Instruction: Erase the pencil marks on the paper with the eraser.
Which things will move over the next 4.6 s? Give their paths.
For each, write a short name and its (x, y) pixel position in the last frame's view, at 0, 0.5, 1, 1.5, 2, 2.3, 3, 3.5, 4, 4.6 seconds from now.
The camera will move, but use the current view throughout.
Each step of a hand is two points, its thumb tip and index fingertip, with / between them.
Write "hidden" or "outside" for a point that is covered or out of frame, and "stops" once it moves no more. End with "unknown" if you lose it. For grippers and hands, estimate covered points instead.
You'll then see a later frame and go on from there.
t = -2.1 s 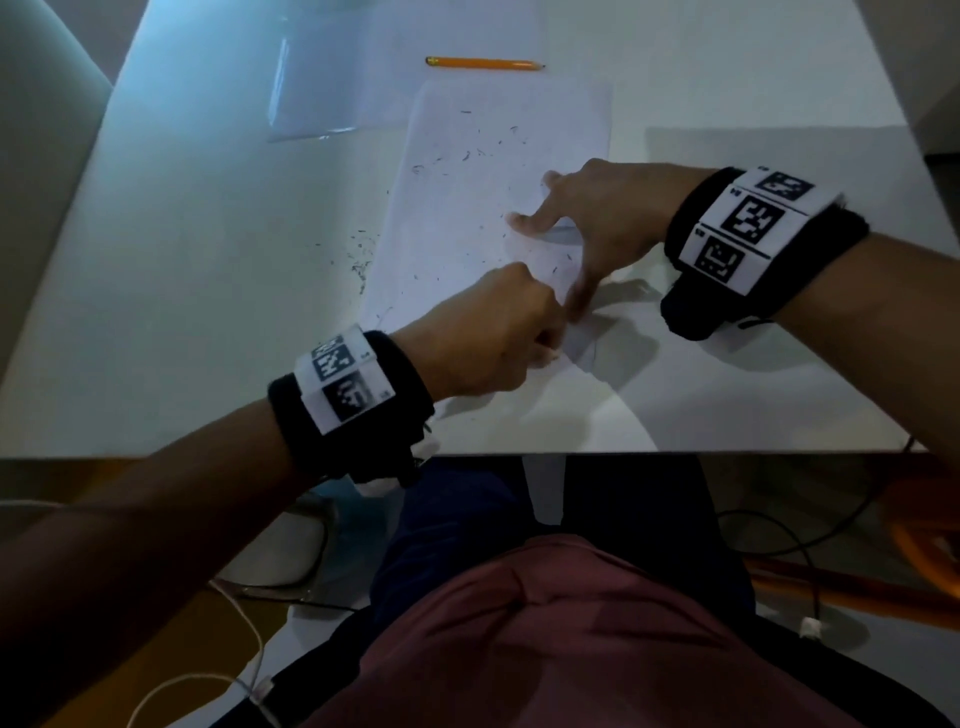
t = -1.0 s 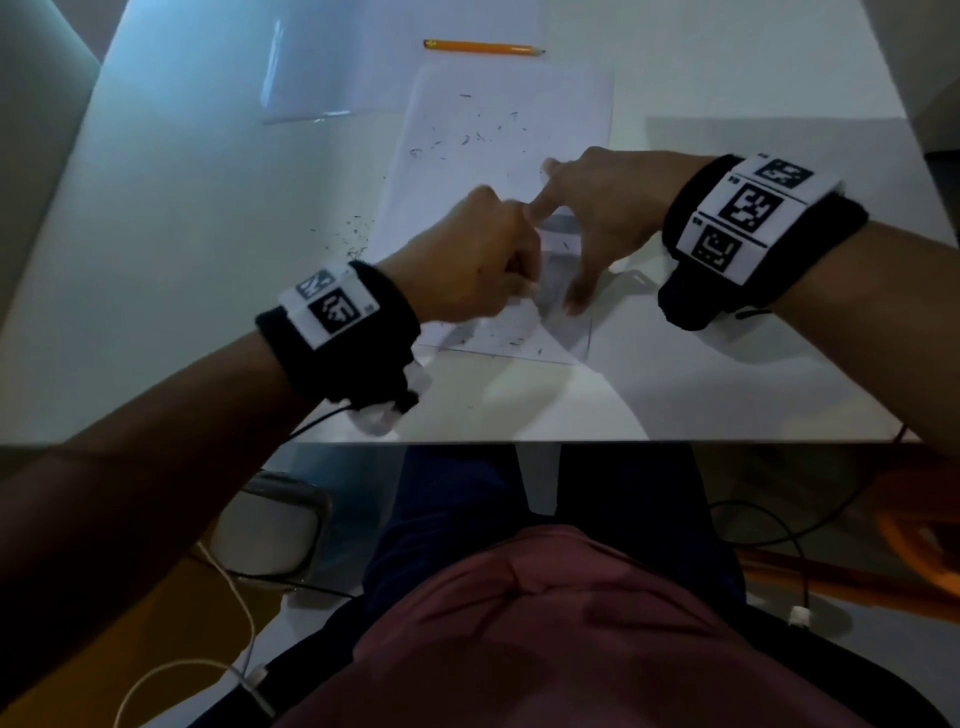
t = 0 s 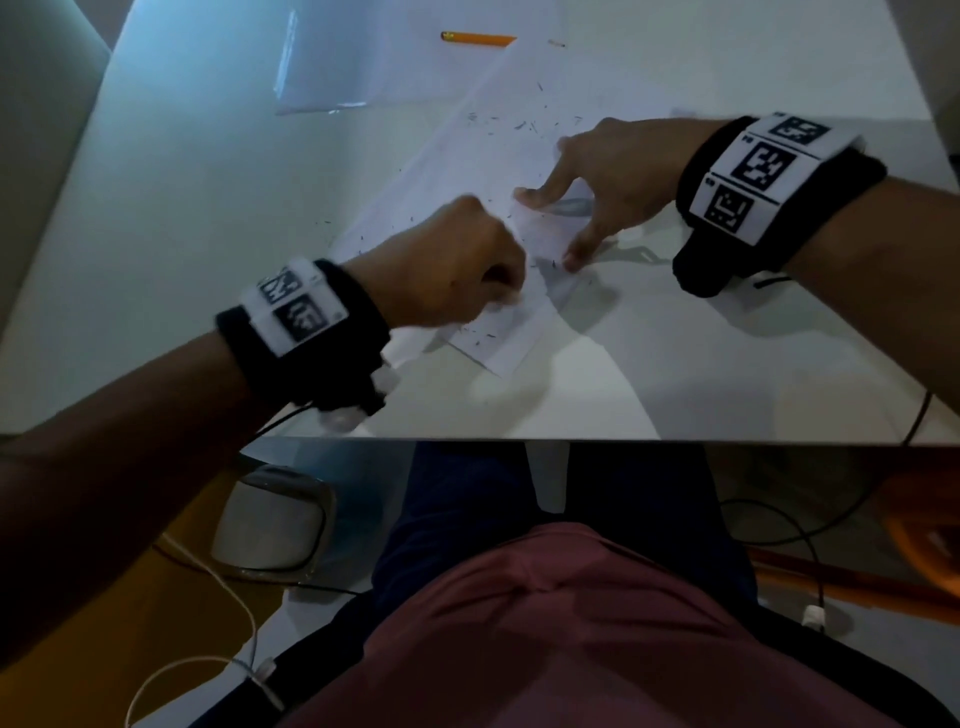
white paper sheet: (502, 188) (503, 182) (512, 171) (519, 176) stops
small white eraser: (511, 300) (532, 287) (545, 288) (558, 288) (571, 289) (572, 287) (573, 282) (557, 258) (539, 254) (523, 281)
left hand: (510, 287)/(506, 297) (529, 283)/(527, 284) (547, 279)/(545, 285) (551, 283)/(552, 286) (569, 277)/(569, 280) (535, 331)/(532, 339) (573, 271)/(577, 268) (558, 252)/(560, 251) (540, 248)/(541, 244) (513, 275)/(518, 274)
right hand: (554, 270)/(530, 201) (564, 270)/(519, 203) (579, 266)/(525, 203) (583, 263)/(522, 197) (583, 263)/(531, 203) (578, 264)/(523, 195) (583, 267)/(536, 208) (584, 264)/(534, 204) (580, 265)/(529, 205) (575, 267)/(516, 200)

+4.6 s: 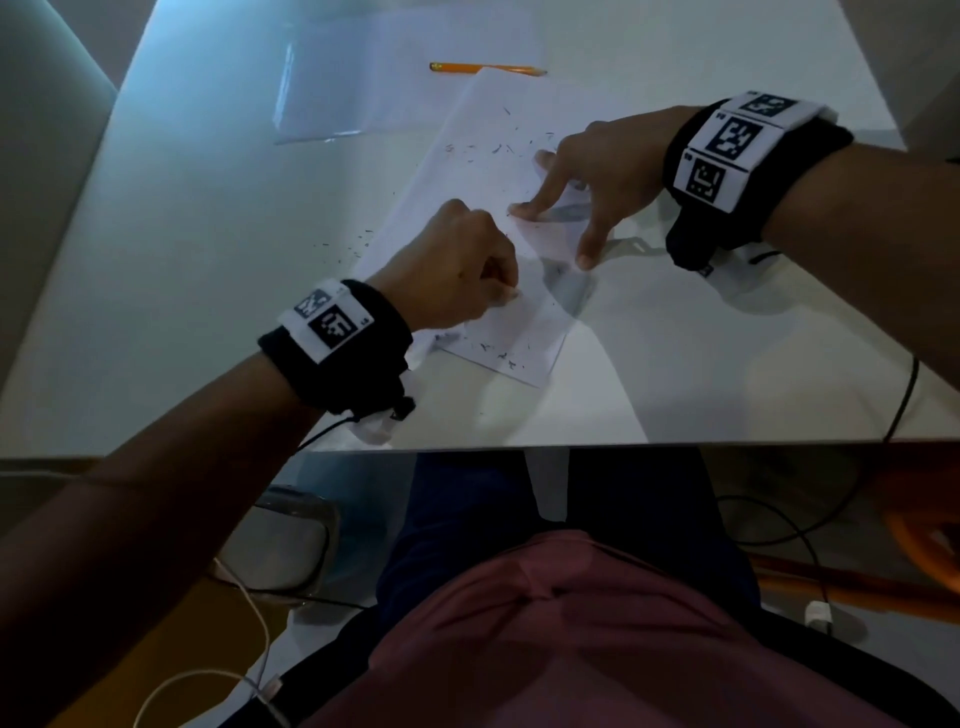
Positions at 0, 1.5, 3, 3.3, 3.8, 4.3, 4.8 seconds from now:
small white eraser: (514, 294) (511, 256) hidden hidden hidden hidden hidden
left hand: (505, 289)/(509, 287) (513, 252)/(498, 255) (541, 358)/(603, 256) (557, 362)/(613, 252) (564, 359)/(610, 238) (562, 357)/(599, 221) (564, 357)/(598, 229)
right hand: (564, 279)/(505, 217) (572, 267)/(521, 203) (618, 281)/(615, 280) (610, 291)/(609, 299) (602, 282)/(607, 294) (590, 255)/(589, 262) (573, 283)/(581, 287)

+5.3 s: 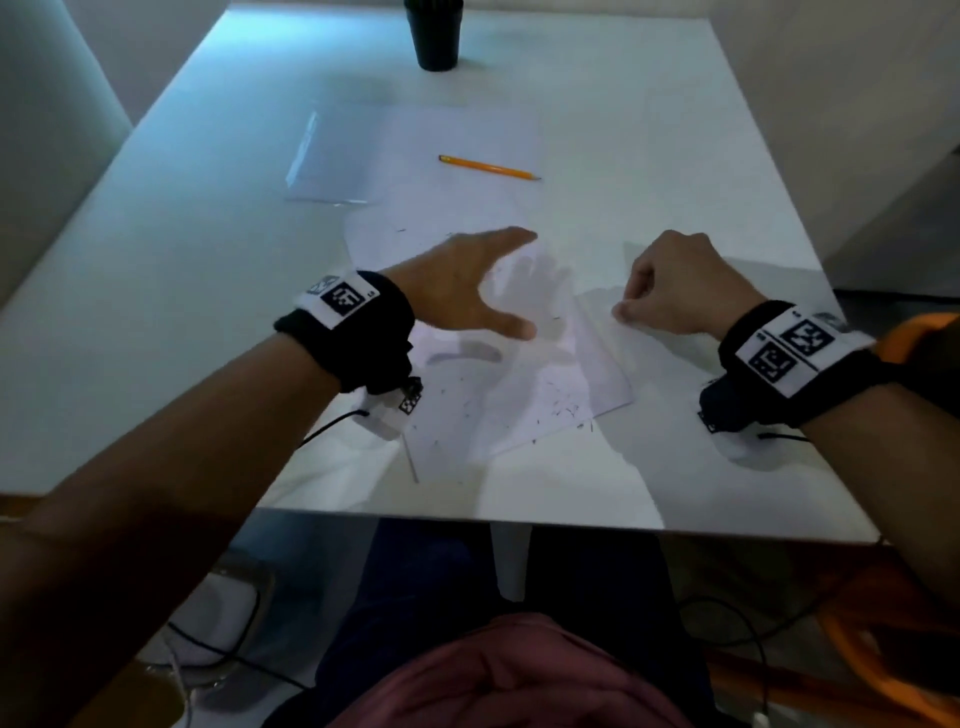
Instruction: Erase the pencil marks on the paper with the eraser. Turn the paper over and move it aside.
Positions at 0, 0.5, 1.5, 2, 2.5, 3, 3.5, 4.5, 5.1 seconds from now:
white paper sheet: (480, 342) (480, 342) (404, 193) (397, 72) (396, 71) (391, 20) (396, 61) (394, 45) (426, 53)
dark eraser shavings: (502, 408) (502, 408) (413, 297) (389, 332) stops
left hand: (533, 330)/(529, 238) (409, 270)/(388, 210) (351, 92)/(323, 63) outside (308, 60)/(290, 34) (305, 57)/(298, 43) (306, 106)/(302, 92) (317, 68)/(331, 118) (346, 144)/(366, 142)
right hand: (617, 309)/(634, 307) (535, 380)/(568, 320) (518, 231)/(534, 204) (486, 180)/(498, 163) (491, 184)/(497, 168) (488, 131)/(488, 135) (494, 165)/(495, 157) (502, 80)/(518, 100) (552, 124)/(576, 154)

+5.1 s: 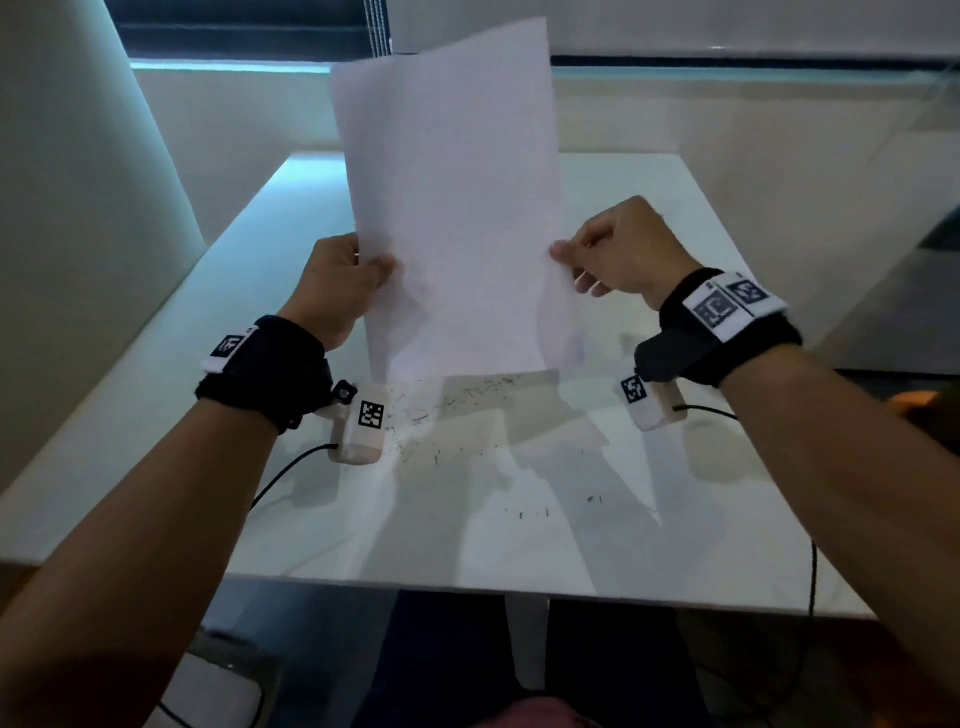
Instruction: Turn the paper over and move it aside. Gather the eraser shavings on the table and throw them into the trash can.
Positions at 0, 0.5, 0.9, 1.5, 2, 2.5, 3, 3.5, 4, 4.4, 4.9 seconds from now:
white paper sheet: (458, 210) (497, 264) (611, 277) (652, 300) stops
small white eraser: hidden hidden (717, 267) hidden hidden hidden (655, 341) stops
dark eraser shavings: (465, 402) (465, 402) (465, 402) (465, 402) (465, 402) (465, 402) (430, 385) (442, 404) (418, 398) (418, 398) (411, 391)
left hand: (390, 266)/(406, 263) (437, 302)/(460, 267) (544, 299)/(559, 289) (582, 298)/(563, 297) (637, 480)/(642, 423) (600, 462)/(571, 386) (499, 458)/(473, 387) (452, 450)/(421, 385) (423, 449)/(386, 389) (408, 459)/(387, 386) (399, 461)/(382, 388)
right hand: (553, 248)/(574, 269) (639, 389)/(636, 386) (726, 274)/(724, 271) (655, 345)/(656, 339) (647, 374)/(646, 355) (629, 392)/(634, 369) (535, 488)/(565, 389) (471, 397)/(514, 341) (449, 388)/(494, 324) (425, 406)/(458, 332) (389, 416)/(410, 354)

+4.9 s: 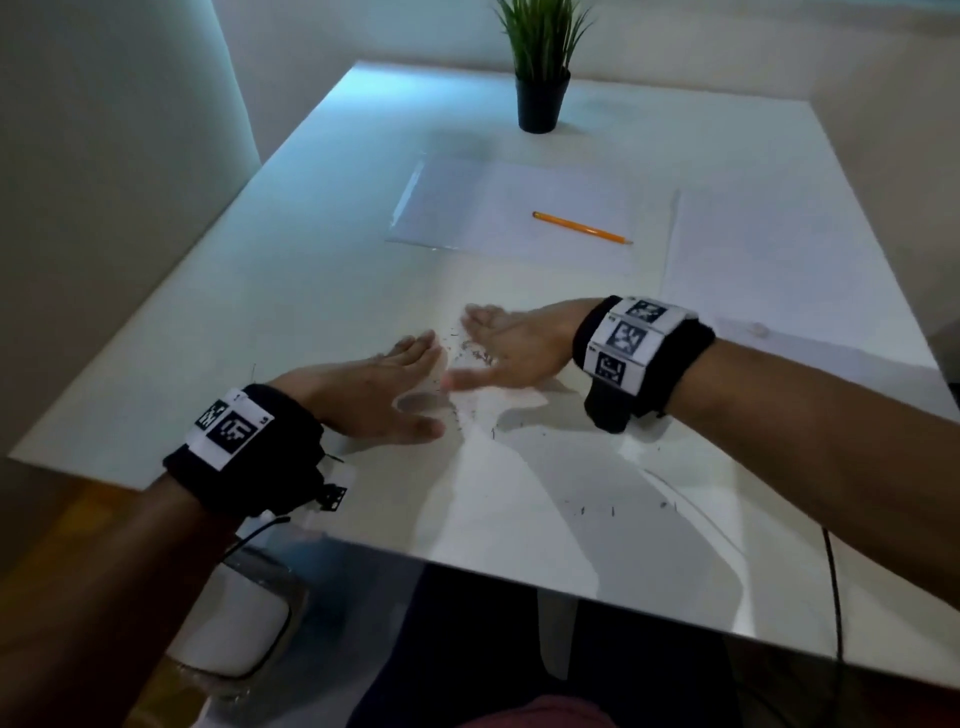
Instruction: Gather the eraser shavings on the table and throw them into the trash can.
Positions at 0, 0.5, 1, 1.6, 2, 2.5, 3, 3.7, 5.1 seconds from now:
dark eraser shavings: (471, 353) (474, 370) (464, 381) (452, 394) (464, 365) stops
left hand: (454, 432)/(436, 344) (419, 402)/(394, 323) (383, 400)/(364, 334) (364, 359)/(354, 339) (445, 413)/(464, 369) (592, 579)/(597, 469) (630, 570)/(624, 460) (493, 516)/(492, 422) (370, 497)/(323, 402)
right hand: (446, 379)/(471, 309) (429, 340)/(469, 267) (385, 418)/(398, 328) (413, 370)/(441, 298) (529, 392)/(536, 311) (712, 464)/(686, 419) (760, 547)/(747, 476) (522, 549)/(580, 424) (451, 377)/(504, 302)

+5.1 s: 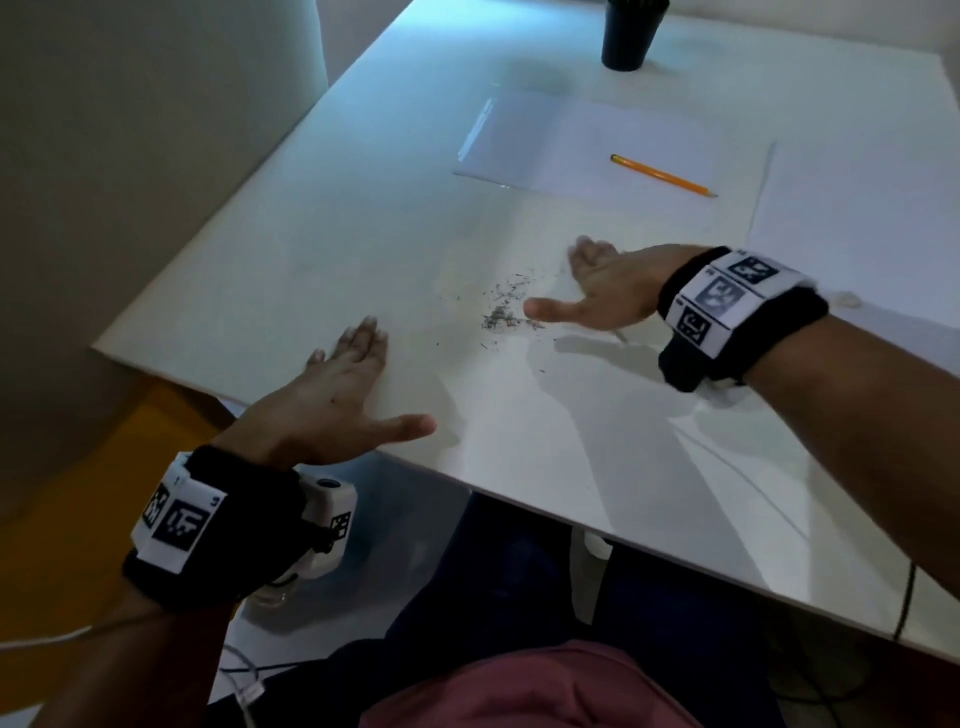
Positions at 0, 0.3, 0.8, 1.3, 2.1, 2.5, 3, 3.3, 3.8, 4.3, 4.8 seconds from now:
dark eraser shavings: (504, 309) (475, 309) (465, 307) (456, 310) (473, 332) (460, 323) stops
left hand: (431, 419)/(384, 327) (428, 409)/(383, 325) (441, 388)/(397, 313) (400, 320)/(392, 308) (324, 305)/(347, 281) (351, 357)/(315, 337) (621, 588)/(632, 470) (550, 469)/(546, 372) (448, 441)/(422, 345) (545, 515)/(548, 404) (445, 419)/(415, 324)
right hand: (522, 310)/(576, 244) (446, 335)/(485, 260) (447, 381)/(487, 291) (426, 396)/(470, 308) (422, 317)/(461, 276) (462, 323)/(491, 262) (526, 348)/(546, 287) (617, 387)/(658, 312) (555, 306)/(607, 243) (535, 303)/(574, 248) (475, 339)/(513, 263)

